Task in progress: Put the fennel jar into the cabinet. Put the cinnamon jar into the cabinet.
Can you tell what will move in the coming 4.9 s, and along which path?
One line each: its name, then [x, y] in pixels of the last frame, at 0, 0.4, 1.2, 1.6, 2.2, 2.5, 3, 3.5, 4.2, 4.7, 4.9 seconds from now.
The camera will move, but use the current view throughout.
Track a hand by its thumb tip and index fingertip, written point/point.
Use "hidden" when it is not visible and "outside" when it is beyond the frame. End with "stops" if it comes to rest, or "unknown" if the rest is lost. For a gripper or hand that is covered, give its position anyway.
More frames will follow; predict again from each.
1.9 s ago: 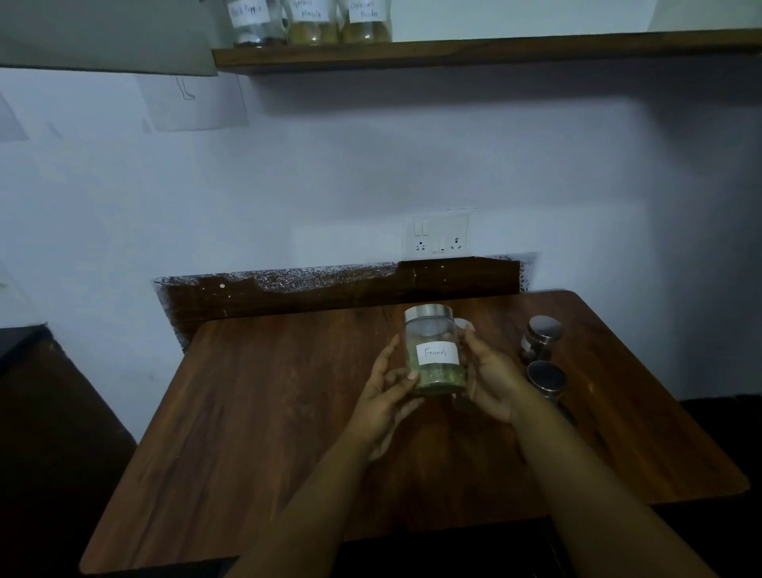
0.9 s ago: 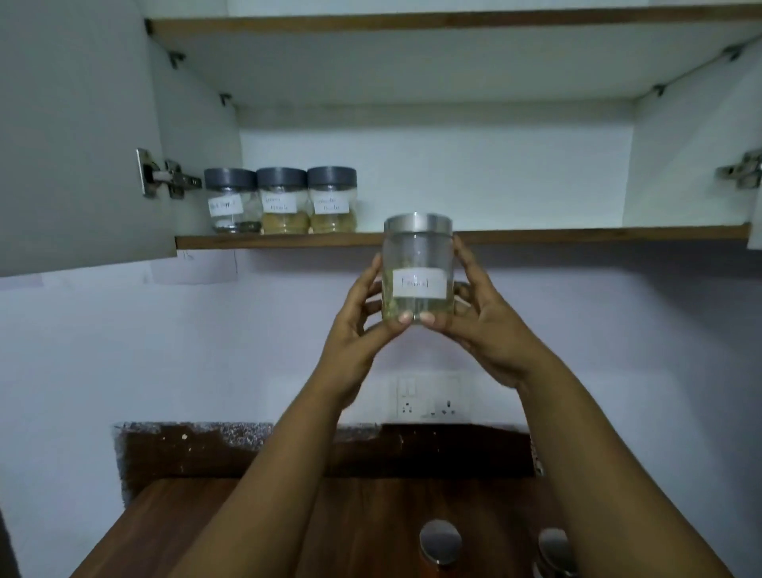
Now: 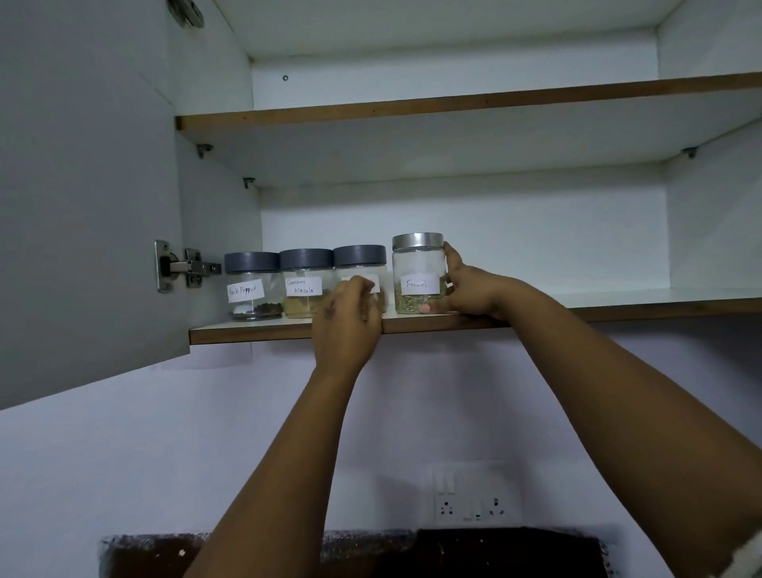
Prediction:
left hand: [372, 292]/[373, 288] [369, 299]/[366, 319] [373, 311]/[370, 324] [439, 452]/[412, 406] outside outside outside outside outside outside outside
right hand: [420, 311]/[443, 242] [413, 307]/[445, 251] [437, 297]/[456, 255] [479, 452]/[500, 397] outside outside outside outside outside outside outside

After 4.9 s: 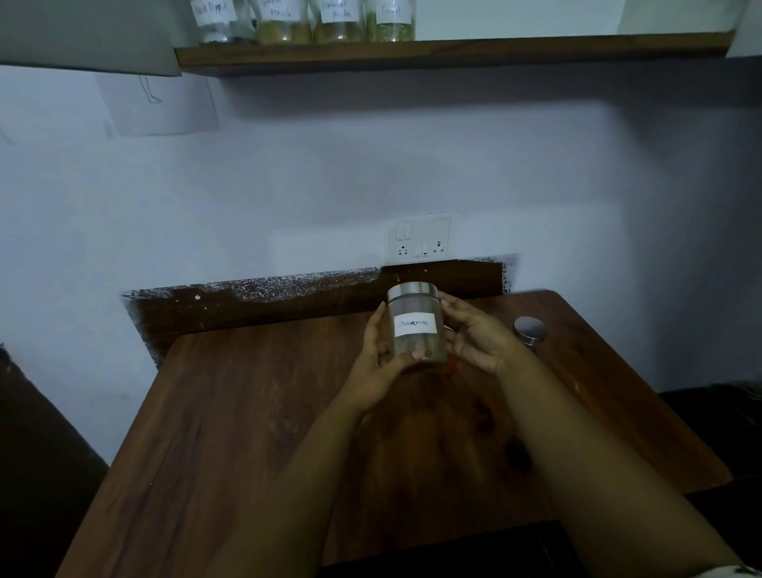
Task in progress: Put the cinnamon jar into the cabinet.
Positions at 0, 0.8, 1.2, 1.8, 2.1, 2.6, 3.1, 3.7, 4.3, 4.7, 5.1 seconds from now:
cinnamon jar with silver lid: [417, 324] [459, 255] [489, 93] outside outside [440, 3] stops
left hand: [425, 355]/[386, 302] [468, 287]/[428, 238] [494, 130]/[455, 67] [495, 18]/outside [438, 42]/[411, 52] [437, 40]/[410, 54] [436, 43]/[412, 53] [436, 42]/[412, 52] [434, 47]/[410, 53] [422, 87]/[409, 51] [423, 189]/[399, 147]
right hand: [439, 307]/[428, 295] [473, 287]/[471, 232] [494, 136]/[501, 67] [486, 18]/outside [460, 27]/outside [444, 31]/outside [444, 34]/outside [447, 38]/outside [485, 26]/[497, 12] [490, 52]/[493, 34] [478, 207]/[489, 181]

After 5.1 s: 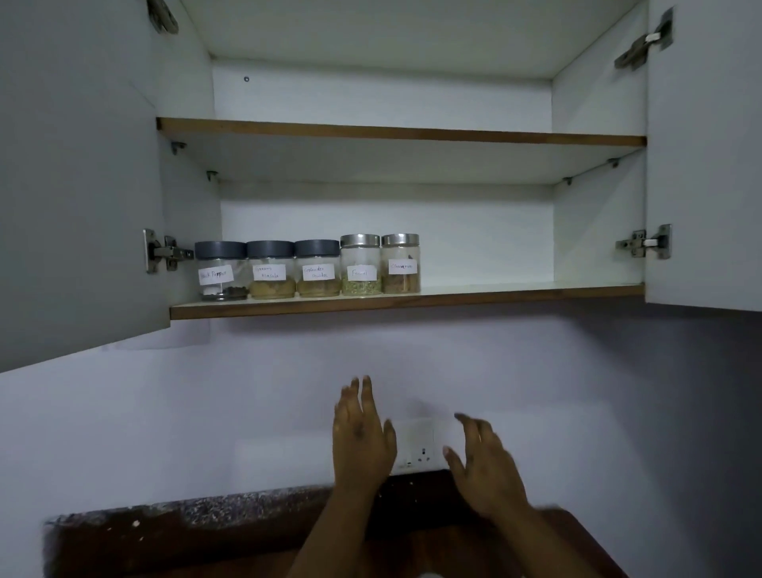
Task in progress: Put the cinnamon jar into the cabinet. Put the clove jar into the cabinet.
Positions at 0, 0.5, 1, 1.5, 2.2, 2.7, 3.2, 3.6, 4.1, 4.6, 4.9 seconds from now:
clove jar with silver lid: hidden outside outside outside outside [479, 572] [464, 512] [445, 481] [442, 351] [461, 242] [461, 261]
left hand: [389, 422]/[364, 380] outside outside outside outside outside/[455, 555] [483, 573]/[437, 501] [456, 542]/[413, 468] [432, 384]/[409, 348] [446, 268]/[432, 241] [404, 293]/[399, 295]
right hand: [446, 444]/[456, 413] outside outside outside outside/[481, 571] [468, 514]/[461, 505] [474, 466]/[457, 452] [463, 516]/[454, 430] [439, 396]/[463, 320] [466, 280]/[472, 225] [467, 293]/[466, 247]

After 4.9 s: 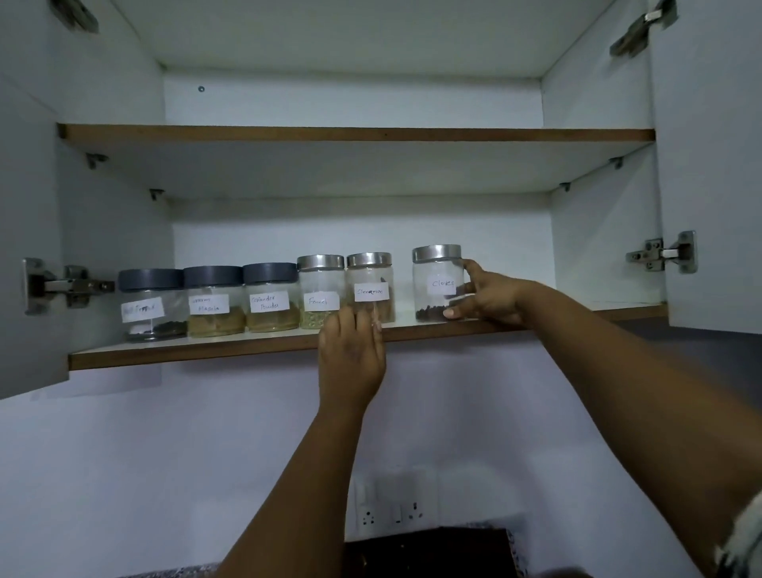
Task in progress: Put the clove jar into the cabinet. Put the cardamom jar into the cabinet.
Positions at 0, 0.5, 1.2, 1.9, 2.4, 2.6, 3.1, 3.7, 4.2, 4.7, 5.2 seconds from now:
clove jar with silver lid: [438, 284] [422, 285] stops
brown spice (cardamom) jar with silver lid: outside outside outside outside outside outside outside outside outside [532, 577] [529, 529]
left hand: [368, 325]/[364, 327] [371, 325]/[363, 331] [369, 324]/[361, 331] [370, 327]/[362, 333] [397, 424]/[378, 372] [435, 573]/[413, 508] outside outside outside outside/[503, 547] outside/[494, 496]
right hand: [447, 323]/[447, 266] [430, 317]/[438, 271] [420, 317]/[429, 299] [423, 311]/[460, 278] [450, 418]/[475, 374] outside/[530, 525] outside outside outside [533, 530]/[522, 535] outside/[529, 469]

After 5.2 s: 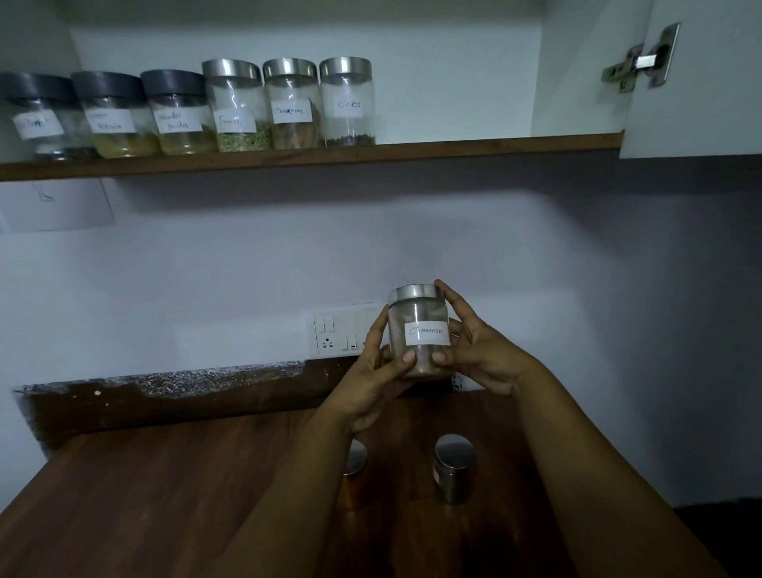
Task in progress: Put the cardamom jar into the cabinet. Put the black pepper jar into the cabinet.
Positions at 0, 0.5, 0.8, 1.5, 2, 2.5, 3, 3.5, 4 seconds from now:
brown spice (cardamom) jar with silver lid: [419, 333] [426, 275] [417, 109] [404, 103] stops
black pepper jar with silver lid: [452, 468] [452, 468] [452, 468] [452, 468] [452, 468] [452, 468] [452, 468] [452, 468] [446, 447]
left hand: [419, 362]/[396, 309] [418, 307]/[397, 265] [400, 152]/[377, 114] [337, 131]/[334, 140] [338, 136]/[334, 141] [337, 133]/[333, 145] [373, 278]/[346, 245] [414, 468]/[388, 427] [417, 480]/[395, 437]
right hand: [426, 362]/[430, 287] [421, 304]/[433, 255] [410, 152]/[433, 102] [407, 135]/[409, 116] [403, 136]/[423, 101] [410, 127]/[452, 121] [436, 289]/[458, 260] [440, 490]/[465, 438] [428, 455]/[451, 421]

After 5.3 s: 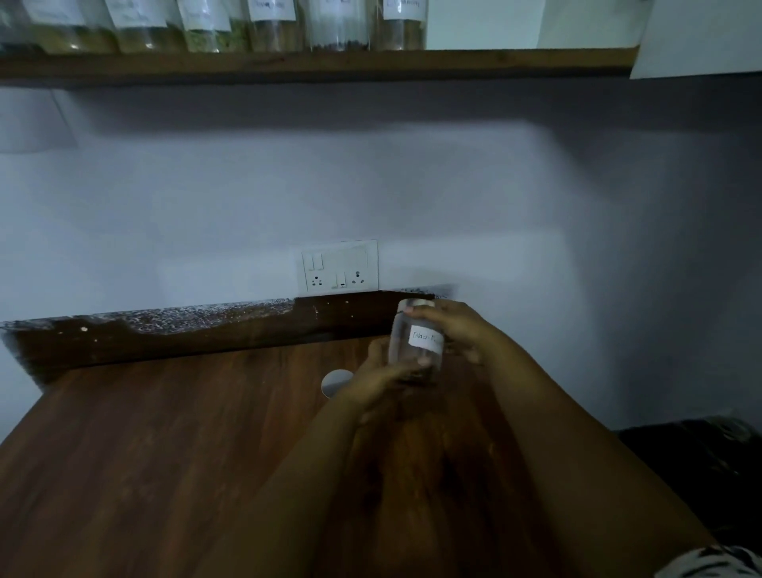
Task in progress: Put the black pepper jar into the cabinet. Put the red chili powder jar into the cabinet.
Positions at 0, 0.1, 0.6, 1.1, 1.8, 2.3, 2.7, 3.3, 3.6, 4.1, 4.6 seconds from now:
black pepper jar with silver lid: [417, 341] [418, 342] [379, 281] [360, 251] outside outside [460, 3] [458, 2] outside outside hidden
left hand: [430, 369]/[405, 345] [434, 381]/[399, 338] [377, 307]/[355, 269] [350, 282]/[338, 237] [449, 34]/outside [393, 31]/[391, 48] [391, 35]/[390, 52] [394, 37]/[391, 53] [393, 37]/[392, 51] [349, 226]/[344, 200] [292, 381]/[281, 354]
right hand: [405, 310]/[411, 313] [398, 305]/[408, 310] [396, 268]/[396, 250] [366, 280]/[386, 215] [450, 29]/outside [468, 40]/outside [457, 43]/outside [457, 45]/outside [456, 27]/outside [382, 205]/[411, 169] [316, 389]/[337, 340]

